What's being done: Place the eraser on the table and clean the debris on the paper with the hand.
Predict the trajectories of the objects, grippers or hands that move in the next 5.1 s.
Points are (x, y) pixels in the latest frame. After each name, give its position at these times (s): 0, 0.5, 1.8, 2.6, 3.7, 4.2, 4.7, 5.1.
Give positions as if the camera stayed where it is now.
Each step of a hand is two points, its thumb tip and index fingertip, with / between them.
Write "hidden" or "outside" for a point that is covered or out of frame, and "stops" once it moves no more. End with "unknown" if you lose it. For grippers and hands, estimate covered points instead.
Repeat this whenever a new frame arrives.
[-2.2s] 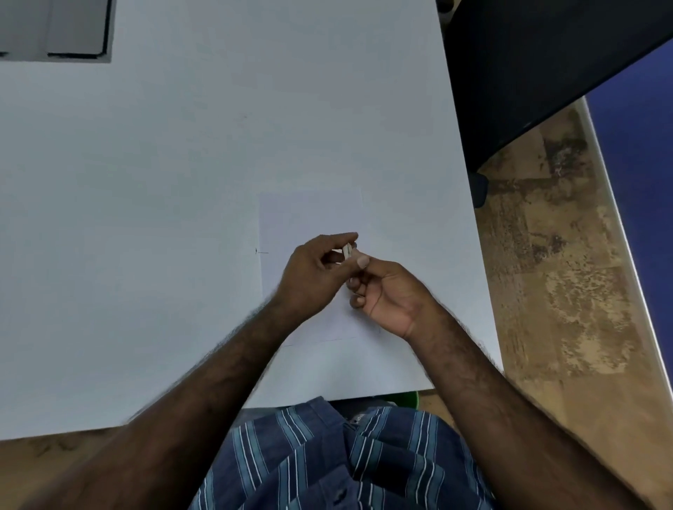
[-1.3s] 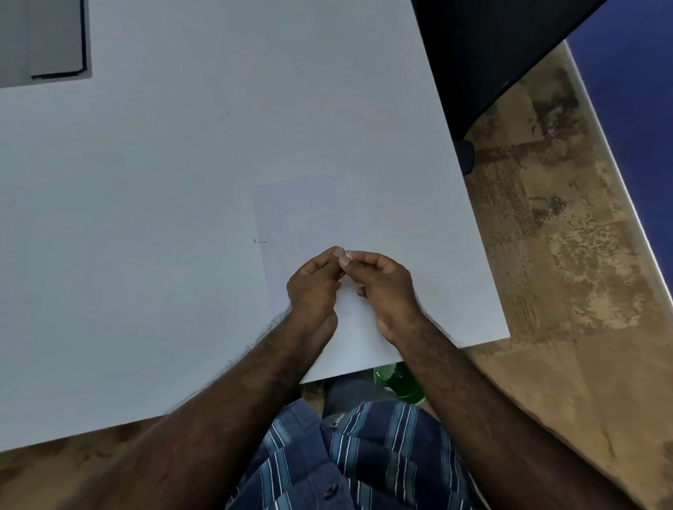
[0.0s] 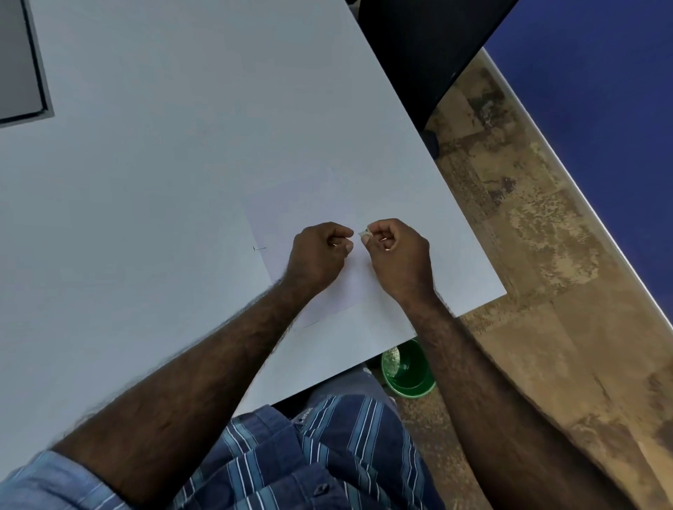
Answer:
small white eraser: (365, 234) (339, 234) (238, 202) hidden hidden hidden (235, 202) (235, 202)
dark eraser crumbs: (259, 248) (259, 248) (259, 248) (259, 248) (324, 239) (329, 233) (339, 225) (349, 216)
left hand: (348, 243)/(350, 235) (338, 228)/(338, 226) (238, 223)/(256, 211) (224, 230)/(255, 212) (224, 231)/(255, 212) (259, 241)/(265, 214) (272, 256)/(275, 230) (278, 257)/(273, 234)
right hand: (368, 235)/(373, 230) (349, 236)/(347, 225) (233, 276)/(244, 244) (252, 285)/(277, 245) (265, 297)/(287, 254) (282, 277)/(298, 246) (298, 268)/(323, 234) (263, 261)/(285, 228)

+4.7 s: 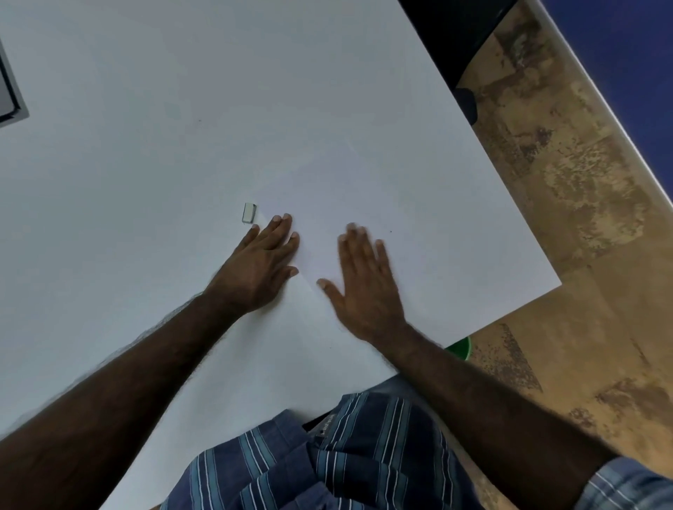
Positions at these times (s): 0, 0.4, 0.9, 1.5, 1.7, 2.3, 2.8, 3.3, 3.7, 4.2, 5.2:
white sheet of paper: (336, 231) (336, 231) (336, 231) (336, 231) (336, 231) (327, 247) (320, 249) (335, 255) (338, 251) (310, 251) (310, 251)
dark eraser crumbs: (380, 251) (398, 250) (398, 250) (398, 250) (398, 250) (426, 243) (421, 255) stops
left hand: (294, 265)/(294, 232) (301, 268)/(291, 237) (290, 271)/(279, 242) (286, 272)/(277, 240) (286, 272)/(277, 243) (280, 276)/(273, 244) (278, 275)/(265, 232) (279, 274)/(261, 235) (260, 242)/(251, 225) (300, 287)/(288, 255) (320, 300)/(292, 271)
right hand: (325, 277)/(350, 234) (285, 274)/(305, 231) (280, 280)/(307, 234) (302, 299)/(327, 248) (336, 284)/(363, 240) (356, 269)/(386, 229) (343, 244)/(374, 207) (332, 225)/(366, 191) (315, 270)/(329, 226) (326, 258)/(339, 218) (452, 267)/(451, 233)

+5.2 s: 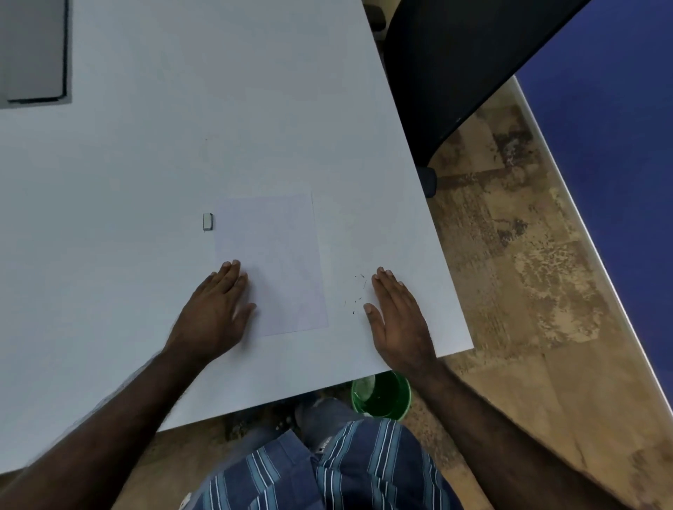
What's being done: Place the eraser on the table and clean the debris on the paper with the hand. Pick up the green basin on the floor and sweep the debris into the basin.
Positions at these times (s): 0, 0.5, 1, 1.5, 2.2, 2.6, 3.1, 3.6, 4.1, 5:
green plastic basin: (381, 394) (381, 394) (381, 394) (381, 394) (381, 394) (381, 394) (383, 398) (396, 422) (408, 478) (369, 468)
left hand: (251, 303)/(239, 275) (325, 374)/(312, 332) (404, 434)/(391, 384) (455, 460)/(440, 418) (411, 425)/(402, 397) (380, 404)/(373, 382) (367, 399)/(355, 390) (373, 421)/(359, 412) (357, 470)/(351, 461) (315, 465)/(319, 463)
right hand: (370, 303)/(379, 276) (380, 358)/(401, 318) (436, 418)/(457, 371) (482, 451)/(496, 406) (429, 427)/(435, 397) (406, 406)/(407, 381) (402, 402)/(406, 378) (417, 427)/(424, 397) (438, 477)/(443, 432) (413, 403)/(405, 362)

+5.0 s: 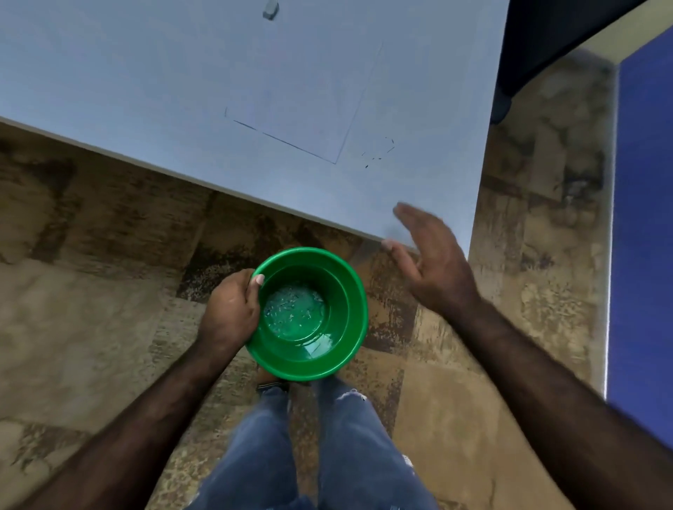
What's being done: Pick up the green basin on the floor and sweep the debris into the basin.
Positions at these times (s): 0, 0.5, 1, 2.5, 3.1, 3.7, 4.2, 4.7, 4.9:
green plastic basin: (306, 313) (312, 297) (320, 284) (313, 279) (316, 276) (311, 277) (303, 276) (308, 294) (315, 302)
left hand: (257, 275)/(260, 282) (270, 259)/(270, 271) (275, 248)/(275, 256) (269, 243)/(269, 256) (269, 242)/(269, 252) (263, 239)/(264, 246) (261, 236)/(261, 246) (267, 254)/(266, 263) (277, 260)/(276, 269)
right hand: (388, 241)/(399, 207) (391, 122)/(412, 84) (355, 217)/(350, 164) (334, 289)/(323, 226) (339, 203)/(357, 148) (383, 106)/(413, 74) (310, 273)/(321, 211) (336, 311)/(356, 275) (347, 317)/(375, 289)

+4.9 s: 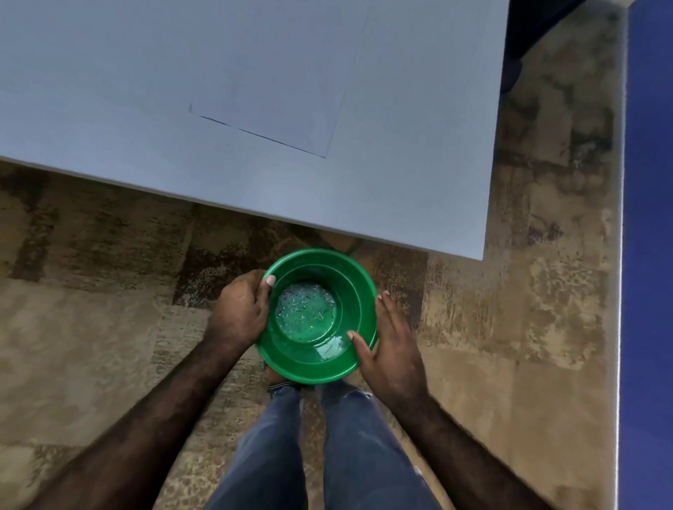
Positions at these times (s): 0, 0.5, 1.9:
green plastic basin: (317, 315) (350, 334) (351, 318)
left hand: (270, 274)/(270, 282) (316, 298)/(312, 295) (327, 314)/(325, 295)
right hand: (353, 330)/(381, 294) (377, 350)/(401, 324) (358, 330)/(383, 311)

